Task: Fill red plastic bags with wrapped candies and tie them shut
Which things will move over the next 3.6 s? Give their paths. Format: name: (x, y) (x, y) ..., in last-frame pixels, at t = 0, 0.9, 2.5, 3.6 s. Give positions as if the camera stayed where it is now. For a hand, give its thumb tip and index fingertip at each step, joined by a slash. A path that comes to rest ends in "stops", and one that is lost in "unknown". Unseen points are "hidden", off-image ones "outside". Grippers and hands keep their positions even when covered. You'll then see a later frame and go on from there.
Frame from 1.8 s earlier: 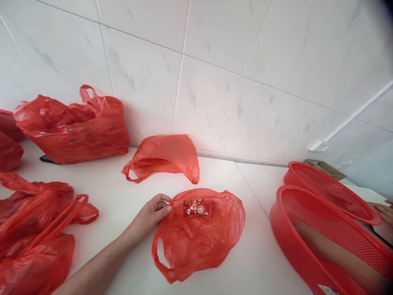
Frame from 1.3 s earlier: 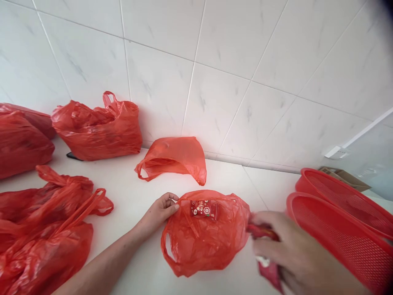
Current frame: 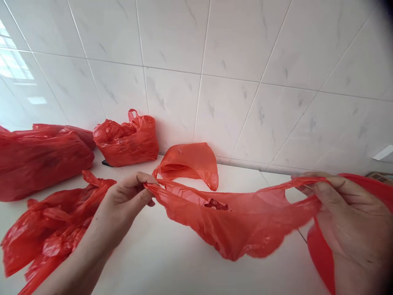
red plastic bag: (230, 223) (222, 251) (200, 241) (211, 249)
left hand: (158, 189)/(158, 190) (208, 229)/(212, 212) (204, 210)/(205, 211) (202, 212)/(208, 213)
right hand: (308, 182)/(306, 181) (228, 220)/(222, 215) (199, 219)/(196, 210) (216, 219)/(211, 215)

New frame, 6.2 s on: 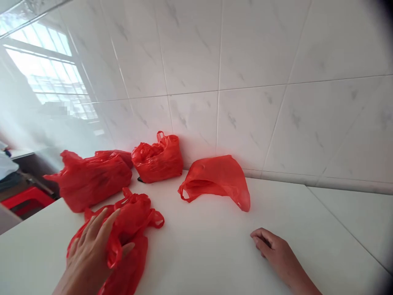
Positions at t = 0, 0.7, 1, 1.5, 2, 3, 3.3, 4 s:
red plastic bag: (115, 236) (131, 213) stops
stack of empty red plastic bags: (216, 178) (214, 177) (220, 180) (278, 219) (250, 212) (197, 175) stops
red plastic bag: hidden hidden hidden hidden (241, 235) (269, 220) (262, 226) (268, 218)
left hand: (126, 232)/(123, 210) (201, 189)/(199, 171) (207, 182)/(203, 177) (253, 219)/(251, 207) (234, 206)/(242, 197) (223, 183)/(226, 176) (231, 219)/(236, 217) (260, 225)/(251, 214)

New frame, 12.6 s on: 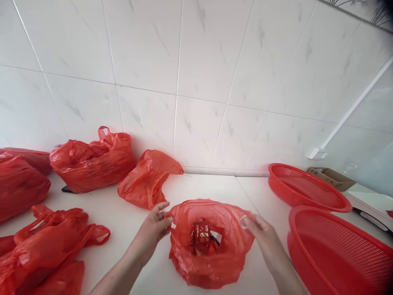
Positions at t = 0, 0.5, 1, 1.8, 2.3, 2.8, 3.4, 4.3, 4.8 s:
red plastic bag: (209, 244) (211, 225) (208, 239) (193, 234) (199, 245) (199, 249) (200, 252) (210, 247) (212, 241)
left hand: (172, 213)/(168, 201) (168, 199)/(161, 177) (202, 261)/(190, 210) (183, 214)/(186, 216) (198, 231)/(196, 226) (194, 221)/(198, 213) (197, 227)/(200, 217) (200, 242)/(209, 228) (203, 257)/(216, 259)
right hand: (248, 218)/(246, 222) (268, 205)/(265, 195) unknown

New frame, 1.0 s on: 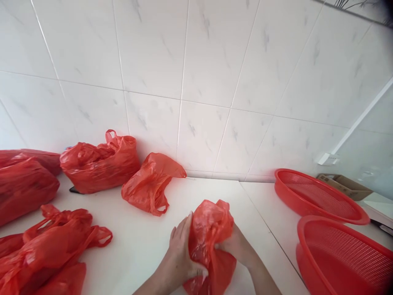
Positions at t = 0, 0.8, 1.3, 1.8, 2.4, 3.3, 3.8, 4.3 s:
red plastic bag: (210, 247) (194, 241) (200, 253) (200, 258) (201, 261) (211, 256) (214, 249) (208, 251)
left hand: (203, 270)/(192, 215) (185, 219)/(188, 221) (200, 238)/(198, 232) (195, 227)/(200, 219) (199, 233)/(202, 223) (201, 250)/(211, 235) (204, 266)/(218, 269) (208, 263)/(209, 225)

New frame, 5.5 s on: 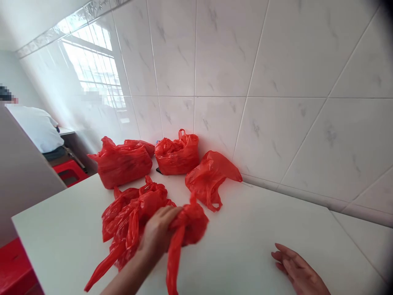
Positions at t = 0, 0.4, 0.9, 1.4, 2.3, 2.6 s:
stack of empty red plastic bags: (210, 176) (210, 176) (210, 176) (214, 180) (219, 187) (215, 178)
red plastic bag: (187, 225) (171, 220) (169, 215) hidden hidden hidden
red plastic bag: hidden hidden hidden hidden (255, 249) (274, 272)
left hand: (180, 222)/(184, 211) (167, 244)/(184, 223) (217, 222)/(224, 209) unknown
right hand: (286, 256)/(277, 247) (283, 256)/(274, 248) (279, 253)/(271, 246) (278, 254)/(271, 247) (279, 271)/(278, 270) outside/(303, 285)

